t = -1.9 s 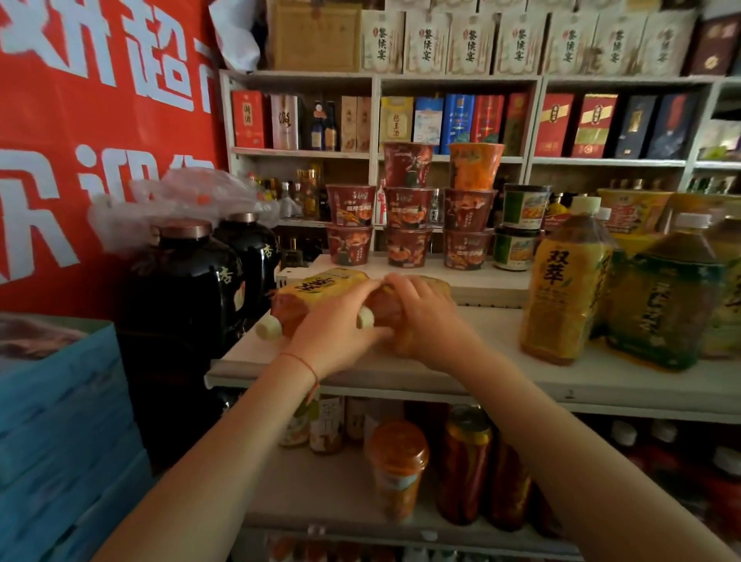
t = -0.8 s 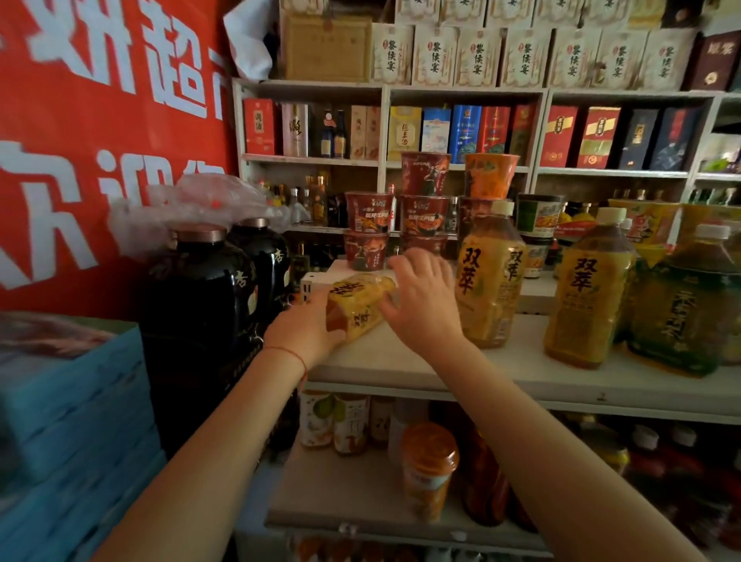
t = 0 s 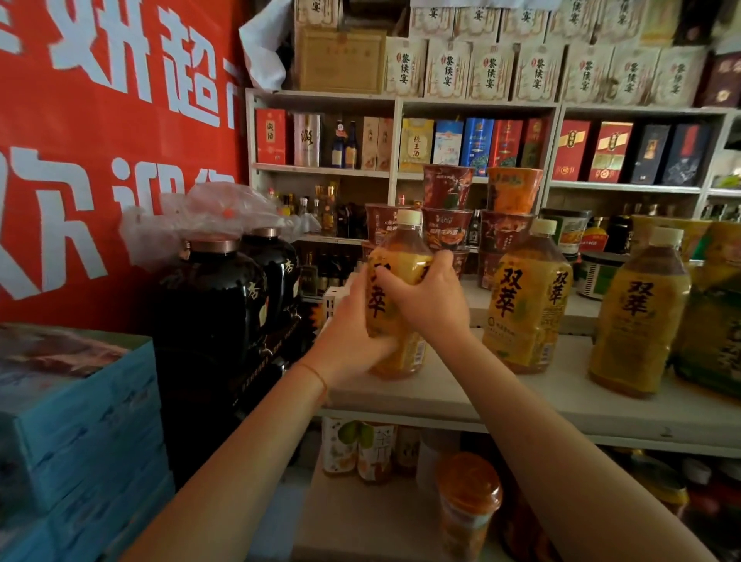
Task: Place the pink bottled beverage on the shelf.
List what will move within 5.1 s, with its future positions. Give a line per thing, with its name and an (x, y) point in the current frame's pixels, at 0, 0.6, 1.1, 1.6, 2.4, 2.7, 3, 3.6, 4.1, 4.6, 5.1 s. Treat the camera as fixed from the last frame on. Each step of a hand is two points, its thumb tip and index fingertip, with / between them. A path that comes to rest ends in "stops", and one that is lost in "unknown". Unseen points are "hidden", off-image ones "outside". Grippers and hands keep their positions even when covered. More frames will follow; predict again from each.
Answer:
yellow-label iced tea bottle: (401, 301) (372, 282) (373, 281) (370, 249) stops
yellow-label iced tea bottle: (529, 299) (529, 299) (466, 299) (412, 298) (407, 296) (404, 302) (403, 295) (393, 296) stops
yellow-label iced tea bottle: (639, 315) (639, 315) (639, 315) (639, 315) (535, 303) (455, 293) (430, 290) (411, 294) stops
dark green jasmine tea bottle: (716, 324) (716, 324) (716, 324) (716, 324) (716, 324) (716, 324) (716, 324) (716, 324) (727, 332) (610, 321) (616, 322)
dark green jasmine tea bottle: hidden hidden hidden hidden (650, 292) (650, 292) (650, 292) (650, 292) (650, 292) (644, 304) (592, 296)
left hand: (407, 332)/(377, 260) (401, 315)/(338, 271) (364, 301)/(370, 300) (426, 252)/(392, 227) (447, 282)/(426, 241) (440, 285)/(421, 240) (436, 285)/(421, 246) (732, 331)/(717, 304) outside/(736, 287) (682, 290)/(600, 261) (668, 289)/(608, 255)
right hand: (376, 266)/(422, 263) (500, 267)/(560, 235) (443, 294)/(487, 286) (478, 284)/(498, 262) (514, 290)/(555, 275) (442, 285)/(458, 279) (430, 294)/(435, 289) outside outside (674, 305)/(696, 283) (612, 310)/(614, 284)

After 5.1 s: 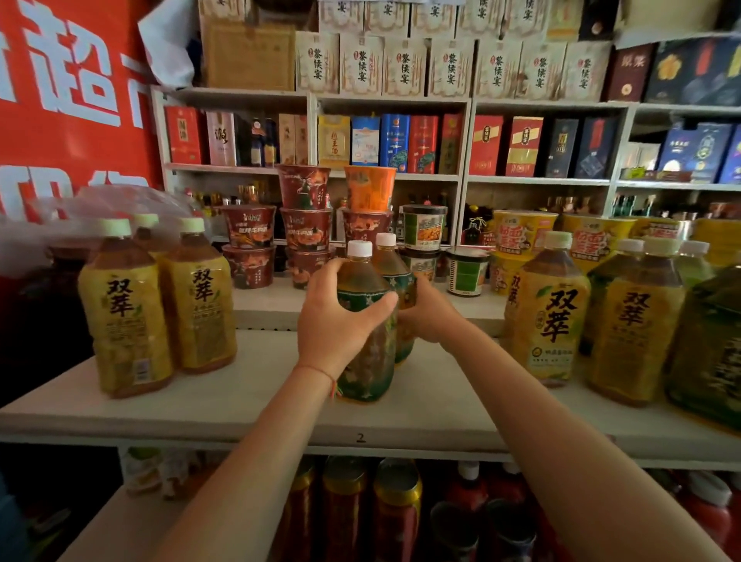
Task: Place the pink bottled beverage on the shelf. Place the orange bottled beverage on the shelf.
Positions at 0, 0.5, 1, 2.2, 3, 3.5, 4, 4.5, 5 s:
yellow-label iced tea bottle: (548, 313) (548, 313) (546, 318) (372, 285) (197, 317) (176, 319) (165, 324) stops
yellow-label iced tea bottle: (637, 324) (637, 324) (612, 320) (456, 294) (273, 306) (276, 300) (256, 298) stops
dark green jasmine tea bottle: (362, 324) (378, 322) stops
dark green jasmine tea bottle: (394, 295) (385, 277) stops
left hand: (392, 291)/(352, 257) (493, 306)/(473, 256) (581, 318)/(529, 292) (410, 242)/(347, 237) (205, 298)/(168, 299) (170, 300)/(121, 268) (322, 297)/(331, 289) (654, 352)/(644, 322) outside/(684, 286)
right hand: (382, 311)/(395, 285) (547, 275)/(571, 237) (605, 289)/(679, 256) (444, 258)/(503, 210) (234, 286)/(302, 247) (236, 324)/(284, 300) (349, 299)/(340, 301) (728, 310)/outside outside/(714, 325)

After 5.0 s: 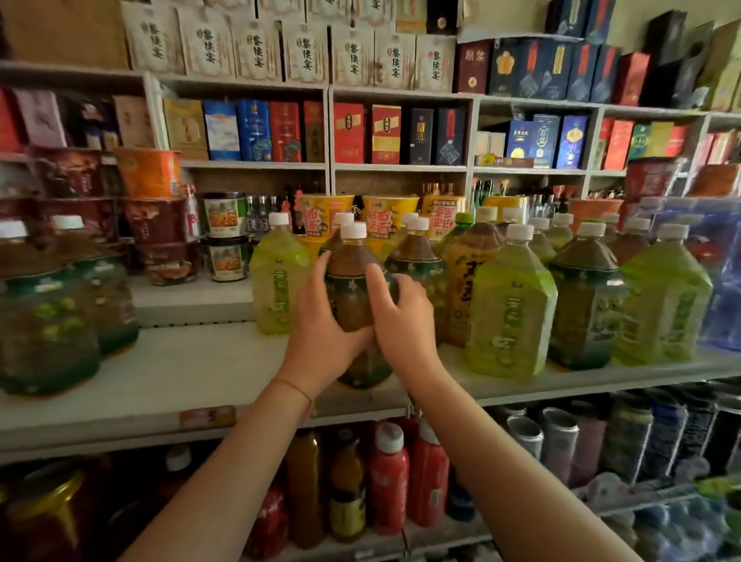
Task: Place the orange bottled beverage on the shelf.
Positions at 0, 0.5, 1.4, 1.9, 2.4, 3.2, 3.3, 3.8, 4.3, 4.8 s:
dark green jasmine tea bottle: (32, 319) (32, 319) (32, 319) (32, 319) (30, 304) (8, 305) stops
dark green jasmine tea bottle: (357, 307) (344, 306) (106, 317) (100, 320) (87, 318) stops
dark green jasmine tea bottle: (419, 272) (410, 281) (173, 287) (141, 268) stops
dark green jasmine tea bottle: (336, 241) (336, 241) (336, 241) (336, 241) (336, 241) (341, 275) (344, 275) (340, 291) (238, 300) (214, 295)
light green tea bottle: (280, 276) (280, 276) (280, 276) (280, 276) (280, 276) (280, 276) (280, 276) (292, 276) (311, 273) (311, 273)
left hand: (386, 322)/(333, 251) (377, 307)/(322, 250) (125, 314)/(39, 260) (13, 282)/outside (32, 277)/outside (305, 309)/(277, 255) (309, 294)/(262, 246) (288, 247)/(276, 250) (131, 264)/(101, 228) (136, 297)/(115, 257)
right hand: (372, 264)/(372, 286) (391, 285)/(451, 257) (156, 297)/(197, 286) (116, 227)/(134, 256) (13, 294)/(92, 248) (324, 256)/(360, 230) (322, 249)/(347, 232) (320, 228)/(330, 250) (213, 232)/(223, 253) (169, 262)/(227, 241)

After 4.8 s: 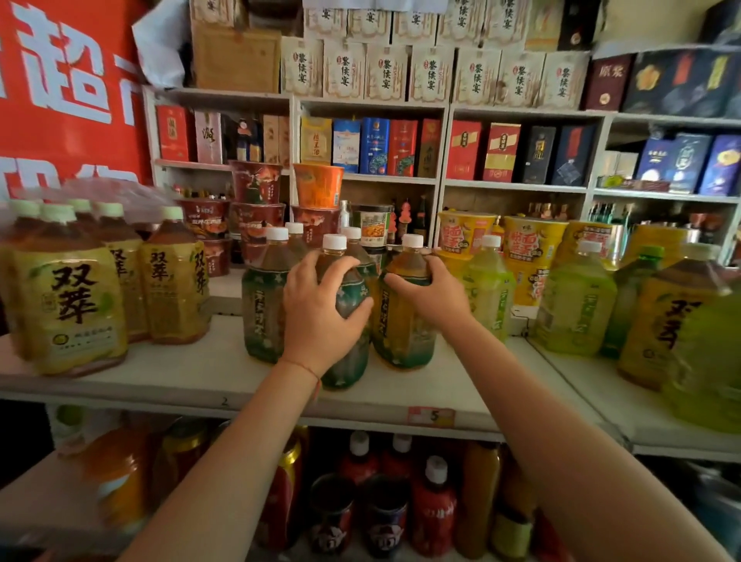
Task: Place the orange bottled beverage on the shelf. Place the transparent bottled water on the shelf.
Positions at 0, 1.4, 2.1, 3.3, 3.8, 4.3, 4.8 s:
yellow-label iced tea bottle: (671, 319) (671, 319) (671, 319) (620, 323) (540, 309) (198, 297) (206, 293)
dark green jasmine tea bottle: (338, 313) (320, 317) stops
dark green jasmine tea bottle: (406, 304) (378, 312) stops
light green tea bottle: (711, 359) (711, 359) (719, 355) (533, 314) stops
left hand: (370, 300)/(355, 264) (495, 306)/(489, 324) outside/(696, 294) (714, 344)/(654, 274) (642, 330)/(574, 271) (204, 282)/(158, 256) (172, 295)/(160, 251)
right hand: (385, 272)/(420, 256) (512, 306)/(512, 294) (735, 286)/(726, 292) (671, 260)/(680, 269) (642, 216)/(635, 230) (156, 326)/(201, 265) (168, 324)/(210, 299)

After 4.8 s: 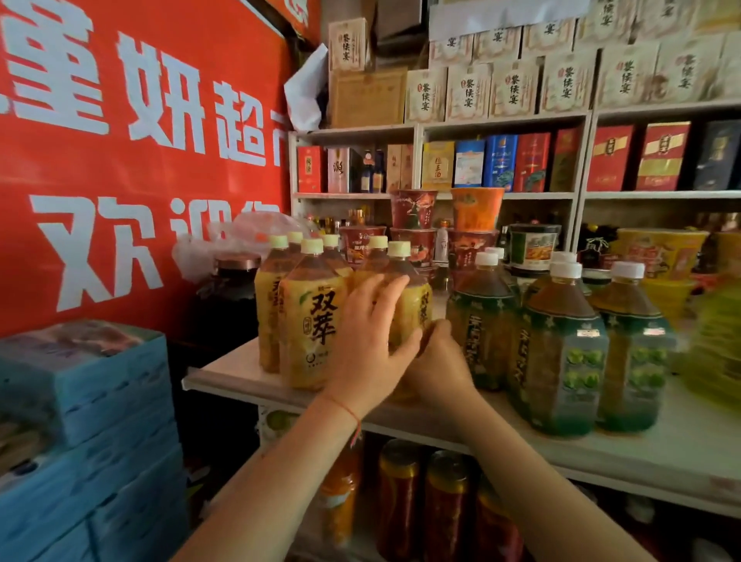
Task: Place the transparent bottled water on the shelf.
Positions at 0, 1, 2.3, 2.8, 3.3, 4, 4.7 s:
left hand: (418, 324)/(403, 281) outside outside outside outside outside outside
right hand: (391, 349)/(423, 326) outside outside outside outside outside outside

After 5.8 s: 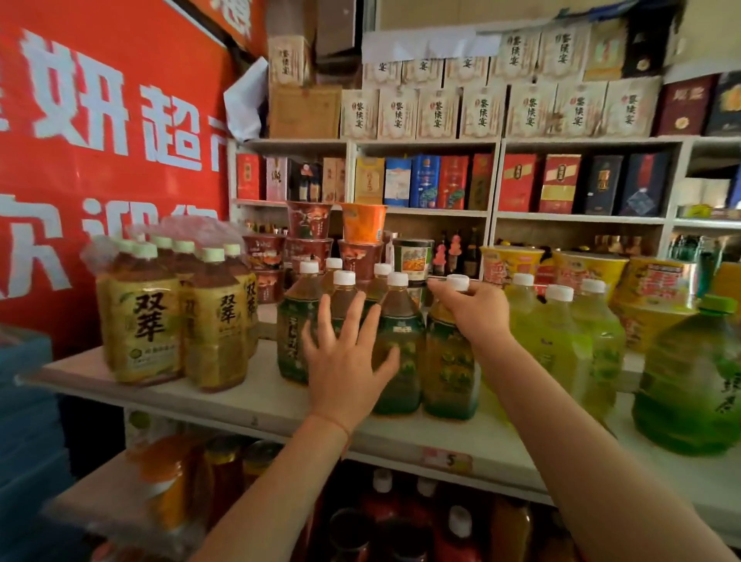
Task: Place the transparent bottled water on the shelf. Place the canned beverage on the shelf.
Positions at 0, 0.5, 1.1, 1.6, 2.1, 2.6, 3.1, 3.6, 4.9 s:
light green tea bottle: (553, 348) (553, 348) (553, 348) (553, 348) (553, 348) (553, 348) (569, 345) (638, 363) (638, 363)
light green tea bottle: outside outside outside outside outside outside (685, 379) outside hidden
light green tea bottle: outside outside outside outside outside outside outside outside (717, 395)
green tea bottle with green cap: (692, 377) (692, 377) (692, 377) (689, 376) outside outside stops
left hand: (395, 345)/(375, 314) (395, 345)/(393, 328) outside (732, 310)/(729, 318) outside (657, 323)/(638, 306) (587, 356)/(564, 303) outside (607, 348)/(587, 339)
right hand: (430, 280)/(440, 302) (432, 289)/(443, 283) outside outside outside (703, 299)/(690, 330) (629, 299)/(635, 329) outside (731, 302)/outside

